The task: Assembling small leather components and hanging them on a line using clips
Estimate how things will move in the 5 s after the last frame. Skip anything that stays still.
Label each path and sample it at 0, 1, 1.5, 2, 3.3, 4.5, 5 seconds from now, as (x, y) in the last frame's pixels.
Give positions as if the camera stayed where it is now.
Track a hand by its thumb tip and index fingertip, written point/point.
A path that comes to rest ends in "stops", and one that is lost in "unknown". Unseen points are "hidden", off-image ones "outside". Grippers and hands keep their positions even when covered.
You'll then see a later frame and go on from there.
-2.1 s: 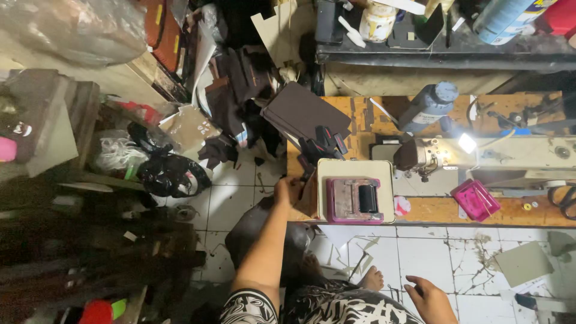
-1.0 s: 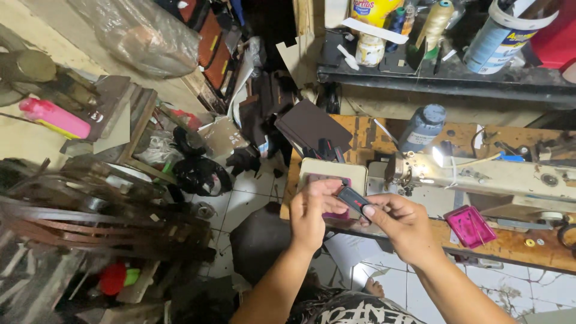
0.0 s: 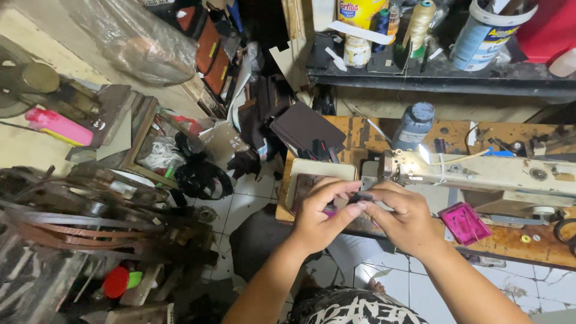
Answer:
black leather tag with red lettering: (360, 197) (335, 180) (335, 185) (337, 189) (329, 190) (337, 188) (335, 186)
left hand: (361, 205)/(358, 182) (338, 182)/(339, 176) (337, 183)/(339, 180) (336, 182)/(336, 180) (317, 190)/(316, 186) (327, 188)/(327, 186) (325, 189)/(325, 186)
right hand: (362, 203)/(362, 198) (335, 190)/(340, 187) (335, 192)/(342, 191) (339, 193)/(344, 188) (340, 197)/(343, 191) (345, 198)/(342, 181) (334, 197)/(336, 186)

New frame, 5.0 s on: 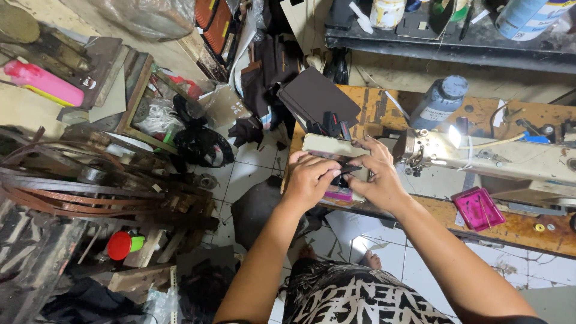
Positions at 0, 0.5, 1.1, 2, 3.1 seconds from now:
left hand: (339, 171)/(339, 168) (328, 176)/(331, 158) (344, 176)/(342, 165) (338, 177)/(338, 169) (349, 177)/(346, 172)
right hand: (346, 179)/(350, 167) (349, 177)/(351, 168) (351, 177)/(354, 170) (359, 180)/(363, 174) (363, 180)/(365, 172)

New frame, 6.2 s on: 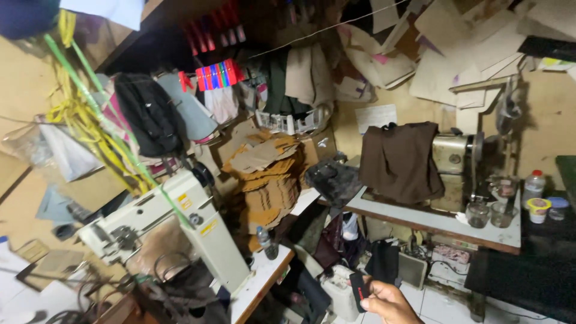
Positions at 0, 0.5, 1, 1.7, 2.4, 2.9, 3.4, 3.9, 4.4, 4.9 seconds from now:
black leather tag with red lettering: (359, 292) (420, 197) (497, 95) outside outside outside outside outside outside outside
right hand: (364, 301)/(353, 289) (418, 209)/(418, 207) (489, 109)/(494, 106) outside outside outside outside outside outside outside

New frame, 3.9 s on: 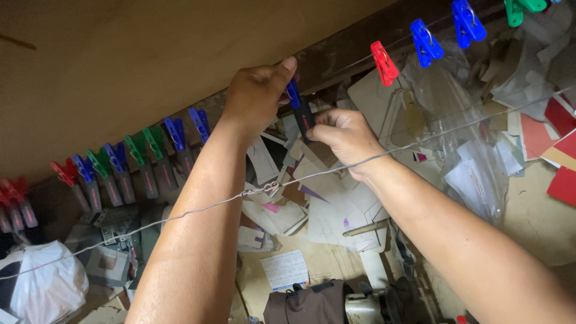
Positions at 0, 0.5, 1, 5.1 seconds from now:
black leather tag with red lettering: (304, 121) (303, 120) (289, 123) hidden
blue plastic clothespin: (292, 91) (293, 93) (270, 91) hidden
left hand: (293, 60)/(296, 86) (295, 62)/(277, 93) (240, 49)/(252, 54) unknown
right hand: (309, 132)/(309, 131) (308, 133)/(310, 132) (292, 135)/(297, 137) unknown

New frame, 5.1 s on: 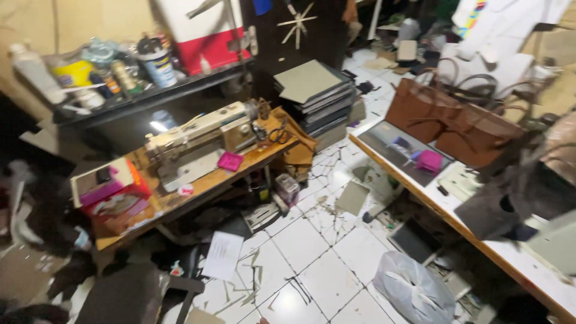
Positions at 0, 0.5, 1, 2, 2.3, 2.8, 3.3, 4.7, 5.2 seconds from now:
black leather tag with red lettering: hidden hidden hidden hidden hidden (116, 208) (109, 214) (41, 183) (97, 156)

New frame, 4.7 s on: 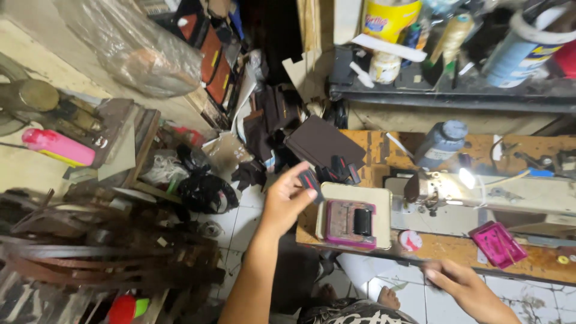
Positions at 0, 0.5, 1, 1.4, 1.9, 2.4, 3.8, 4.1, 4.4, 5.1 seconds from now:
black leather tag with red lettering: (311, 184) (398, 218) (409, 226) (411, 226) (388, 215) (374, 210) (368, 212) (363, 214) (361, 215) (373, 219)
left hand: (313, 192)/(308, 165) (352, 196)/(356, 193) (348, 210)/(370, 207) (407, 210)/(402, 195) (393, 201)/(395, 192) (383, 216)/(385, 211) (363, 214)/(365, 212) (353, 216)/(356, 212) (347, 217)/(349, 214) (357, 219)/(357, 216)
right hand: (430, 272)/(422, 274) (415, 235)/(413, 225) (429, 246)/(421, 236) (424, 231)/(408, 223) (388, 223)/(389, 216) (376, 217)/(379, 212) (373, 222)/(374, 217) (371, 221)/(374, 217) (372, 221)/(373, 217) (385, 225)/(387, 221)

